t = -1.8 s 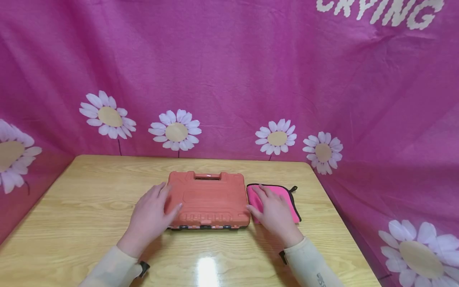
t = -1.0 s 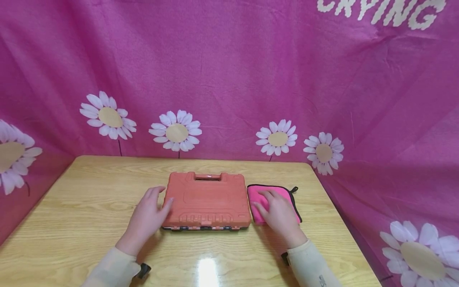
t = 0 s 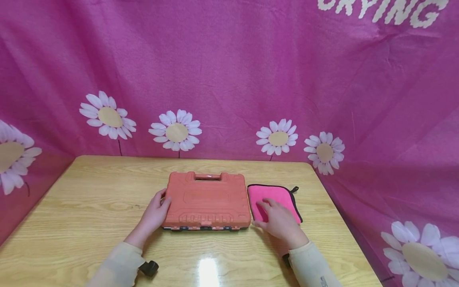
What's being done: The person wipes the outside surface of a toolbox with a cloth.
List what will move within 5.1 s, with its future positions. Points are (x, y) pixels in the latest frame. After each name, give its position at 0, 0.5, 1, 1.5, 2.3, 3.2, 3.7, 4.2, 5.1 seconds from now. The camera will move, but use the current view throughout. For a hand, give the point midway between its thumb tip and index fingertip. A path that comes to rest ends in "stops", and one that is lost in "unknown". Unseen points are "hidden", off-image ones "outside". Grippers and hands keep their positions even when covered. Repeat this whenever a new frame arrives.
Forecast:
pink cloth with black trim: (275, 203) (275, 203) (275, 203) (275, 203) (274, 204) (274, 203) (269, 195) (264, 193) (237, 179)
right hand: (257, 210) (258, 213) (257, 212) (259, 210) (259, 205) (262, 202) (260, 190) (271, 182) (243, 168)

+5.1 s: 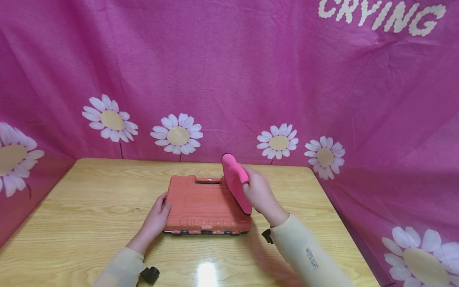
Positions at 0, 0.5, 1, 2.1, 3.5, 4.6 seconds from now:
pink cloth with black trim: (238, 183) (215, 183) (208, 184) (200, 186) (202, 208) (201, 220)
right hand: (244, 172) (212, 185) (198, 186) (188, 187) (188, 213) (190, 226)

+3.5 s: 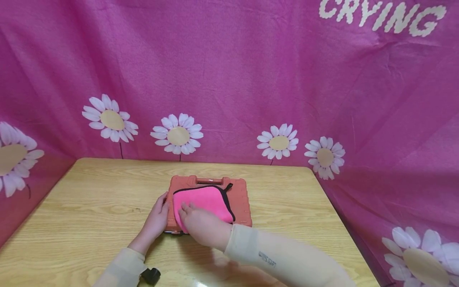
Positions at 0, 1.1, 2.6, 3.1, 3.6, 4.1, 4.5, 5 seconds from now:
pink cloth with black trim: (202, 208) (202, 220) (207, 194) (209, 193) (209, 191) (209, 191) (208, 195) (211, 210)
right hand: (188, 213) (191, 226) (195, 196) (201, 196) (203, 194) (203, 194) (195, 198) (199, 214)

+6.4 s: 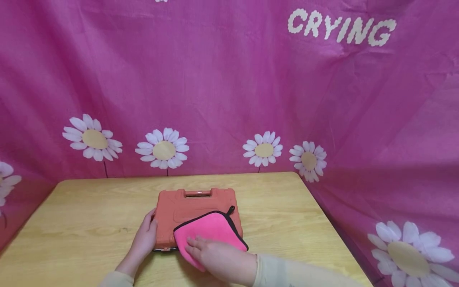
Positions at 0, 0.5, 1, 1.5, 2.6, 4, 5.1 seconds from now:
pink cloth with black trim: (209, 238) (209, 239) (209, 233) (213, 219) (226, 197) (229, 211) (234, 232)
right hand: (199, 248) (199, 247) (199, 238) (205, 220) (213, 192) (220, 212) (225, 235)

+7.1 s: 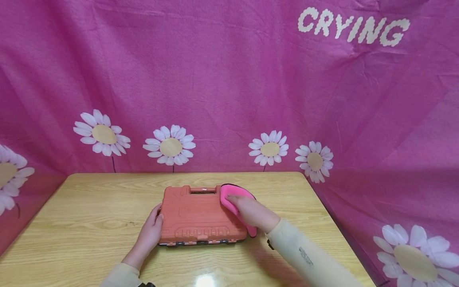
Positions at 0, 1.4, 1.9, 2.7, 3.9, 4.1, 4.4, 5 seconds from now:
pink cloth with black trim: hidden (242, 197) (233, 185) (206, 175) (187, 184) (187, 184) (190, 184) (197, 184)

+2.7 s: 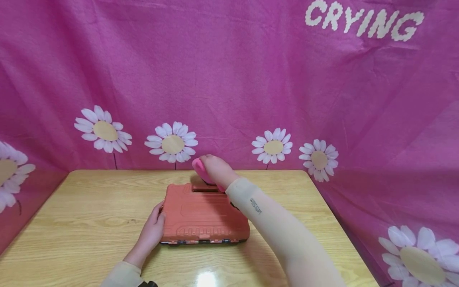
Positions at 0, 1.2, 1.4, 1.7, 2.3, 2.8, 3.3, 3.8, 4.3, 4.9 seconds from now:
pink cloth with black trim: (208, 173) (189, 182) (189, 182) (192, 182) (199, 182) (205, 183) (209, 183) (215, 181) (220, 179) (228, 179)
right hand: (206, 165) (187, 182) (188, 182) (192, 182) (200, 182) (205, 184) (213, 184) unknown

